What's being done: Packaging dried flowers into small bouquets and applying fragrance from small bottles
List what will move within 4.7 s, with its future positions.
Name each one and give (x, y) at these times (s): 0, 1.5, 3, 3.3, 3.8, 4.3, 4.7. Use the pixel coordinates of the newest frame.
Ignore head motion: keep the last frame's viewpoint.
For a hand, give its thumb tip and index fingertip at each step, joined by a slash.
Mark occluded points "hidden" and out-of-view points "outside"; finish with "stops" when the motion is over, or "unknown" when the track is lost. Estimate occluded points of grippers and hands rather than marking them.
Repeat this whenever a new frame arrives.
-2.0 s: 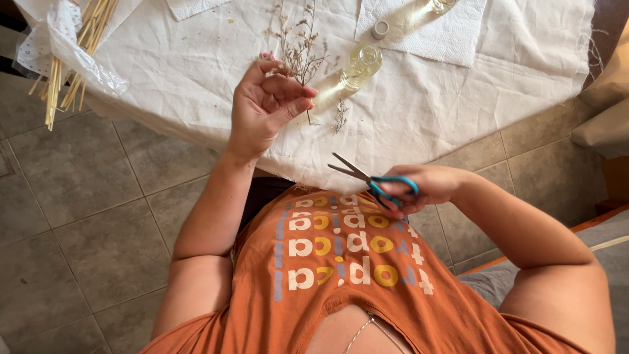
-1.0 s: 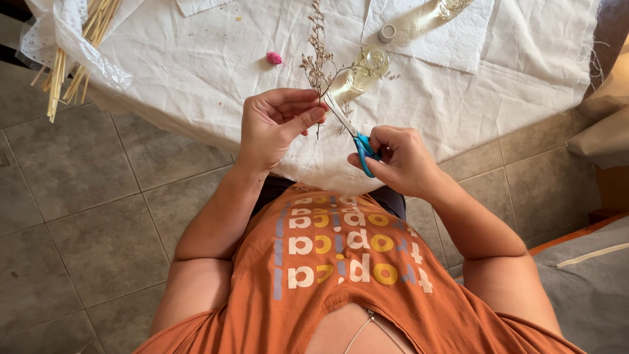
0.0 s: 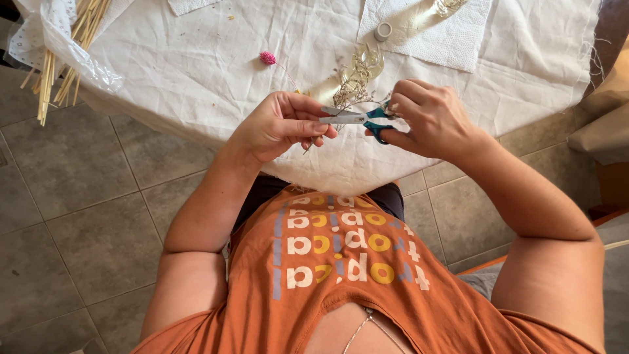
blue-handled scissors: (364, 118) (359, 96) (346, 126) (349, 123) (358, 122) (345, 123) (333, 129)
long dried flower branch: (349, 90) (310, 76) (326, 70) (326, 89) (335, 91) (338, 103) (331, 104)
small dried flower sprig: hidden (376, 85) (358, 107) stops
left hand: (322, 130)/(329, 116) (315, 128)/(308, 112) (299, 106)/(299, 96) (300, 113)/(301, 100) (308, 125)/(308, 107) (311, 132)/(311, 117) (298, 134)/(297, 120)
right hand: (375, 129)/(395, 118) (327, 105)/(353, 113) (356, 145)/(372, 143) (366, 138)/(384, 136) (374, 136)/(394, 134) (357, 141)/(380, 130) (347, 146)/(366, 137)

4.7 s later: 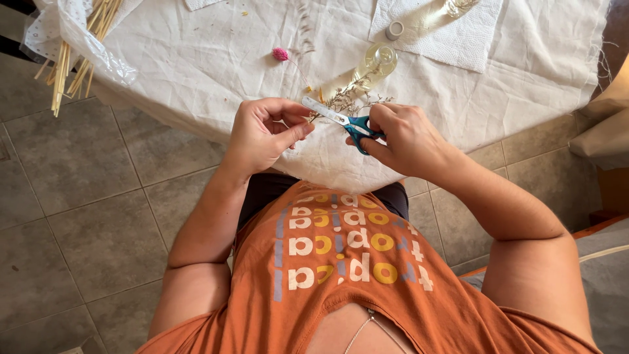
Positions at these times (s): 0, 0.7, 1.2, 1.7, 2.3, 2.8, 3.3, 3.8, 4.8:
blue-handled scissors: (347, 122) (464, 85) (449, 88) (442, 88) stops
long dried flower branch: (344, 98) (222, 22) (219, 16) stops
small dried flower sprig: (376, 100) (376, 100) (376, 100) (371, 102) (323, 126) (240, 58) (234, 58) (249, 54) (231, 52)
small dried flower sprig: (305, 31) (305, 31) (305, 31) (305, 31) (305, 31) (305, 31) (283, 25) (250, 47) (237, 41)
left hand: (310, 128)/(309, 114) (229, 41)/(219, 42) (364, 141)/(338, 122) (355, 125)/(349, 113) (323, 150)/(323, 131) (262, 84)/(255, 70) (260, 79)/(246, 68) (263, 63)/(253, 57) (252, 61)/(241, 58)
right hand: (359, 141)/(377, 132) (458, 104)/(481, 104) (450, 113)/(470, 109) (363, 148)/(365, 136) (330, 118)/(319, 103) (315, 37)/(314, 37) (306, 44)/(312, 47) (274, 63)/(261, 53) (301, 52)/(307, 59)

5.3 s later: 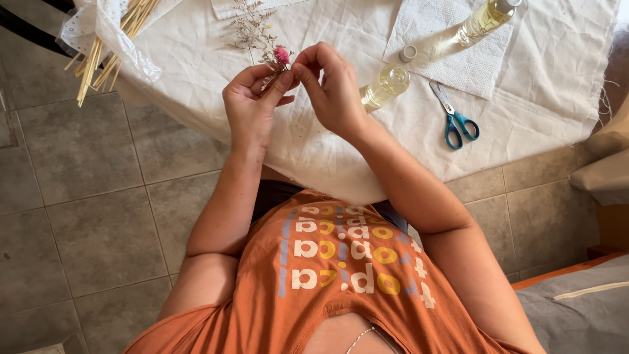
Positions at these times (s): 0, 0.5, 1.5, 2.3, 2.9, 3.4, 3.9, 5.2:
blue-handled scissors: (451, 113) (451, 113) (465, 151) (348, 123) (464, 118) (423, 88) (450, 101) (456, 120)
small dried flower sprig: (269, 56) (251, 55) (297, 63) (316, 61) (325, 34) (351, 45) (362, 43) (416, 49)
pink dried flower: (281, 55) (257, 56) (302, 68) (323, 71) (327, 50) (348, 64) (357, 64) (424, 56)
left hand: (290, 74)/(279, 69) (272, 66)/(262, 67) (309, 80)/(297, 74) (325, 84)/(316, 78) (332, 74)/(327, 61) (350, 88)/(346, 75) (359, 89)/(355, 68) (413, 84)/(389, 57)
right hand: (295, 66)/(299, 70) (349, 69)/(344, 59) (455, 163)/(466, 160) (361, 143)/(378, 139) (470, 140)/(477, 139) (430, 102)/(439, 82) (460, 117)/(441, 104) (416, 60)/(436, 57)

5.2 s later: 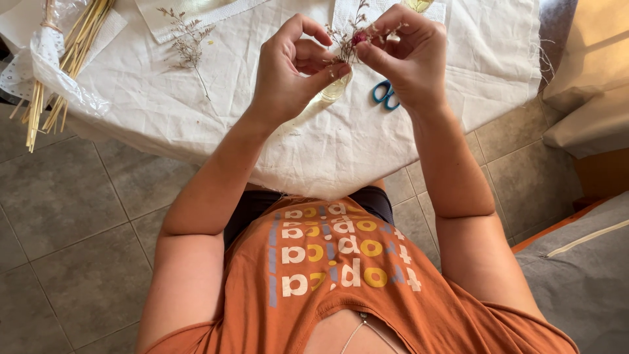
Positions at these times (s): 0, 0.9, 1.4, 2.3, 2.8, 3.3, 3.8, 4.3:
small dried flower sprig: (350, 35) (350, 36) (359, 29) (346, 43) (345, 43) (343, 40) (343, 45) (342, 48)
pink dried flower: (359, 40) (350, 49) (350, 38) (343, 50) (340, 60) stops
left hand: (353, 69)/(326, 47) (352, 68)/(324, 42) (360, 50)/(337, 23) (335, 59)/(335, 45) (340, 56)/(339, 50) (338, 50)/(339, 36) (338, 51)/(339, 48) (341, 54)/(348, 42)
right hand: (352, 45)/(370, 40) (348, 70)/(355, 12) (337, 50)/(349, 34) (332, 63)/(340, 41) (351, 59)/(359, 51) (341, 58)/(342, 54) (355, 57)/(346, 60) (342, 49)/(346, 48)

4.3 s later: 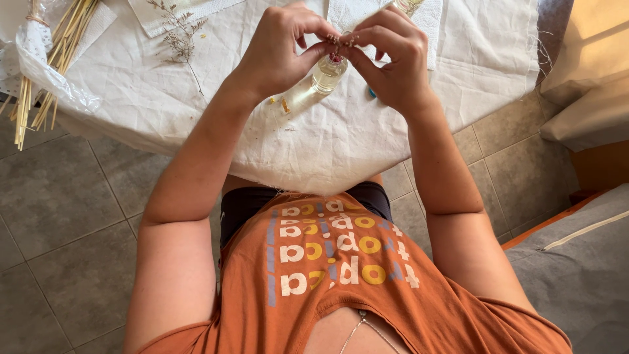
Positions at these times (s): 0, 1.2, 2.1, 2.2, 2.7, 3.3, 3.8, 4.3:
small dried flower sprig: (338, 43) (338, 54) (332, 61) stops
pink dried flower: (335, 58) (330, 70) stops
left hand: (337, 50)/(344, 38) (334, 92)/(333, 45) (332, 81)/(333, 41) (328, 63)/(332, 40) (332, 50)/(335, 48) (333, 55)/(333, 43) (336, 75)/(332, 54) (340, 96)/(327, 27)
right hand: (338, 44)/(342, 44) (347, 54)/(347, 36) (351, 47)/(345, 43) (354, 47)/(347, 37) (350, 51)/(343, 44) (353, 62)/(339, 54) (354, 62)/(335, 55) (360, 43)/(349, 34)

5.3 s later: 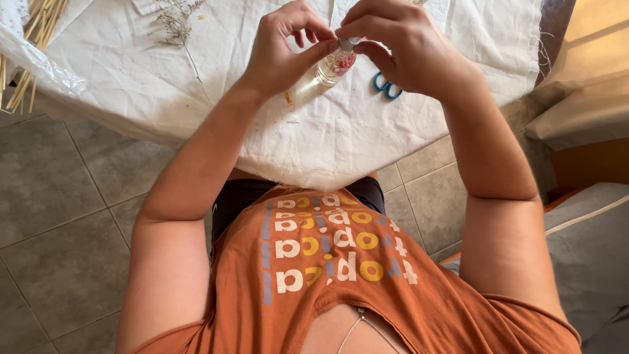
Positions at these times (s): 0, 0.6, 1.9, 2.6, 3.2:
left hand: (343, 44)/(334, 42) (342, 76)/(338, 36) (345, 75)/(342, 36) (346, 76)/(340, 42) (342, 93)/(336, 73)
right hand: (349, 40)/(339, 34) (348, 40)/(333, 39) (368, 46)/(342, 22) (347, 48)/(343, 47) (320, 54)/(349, 41)

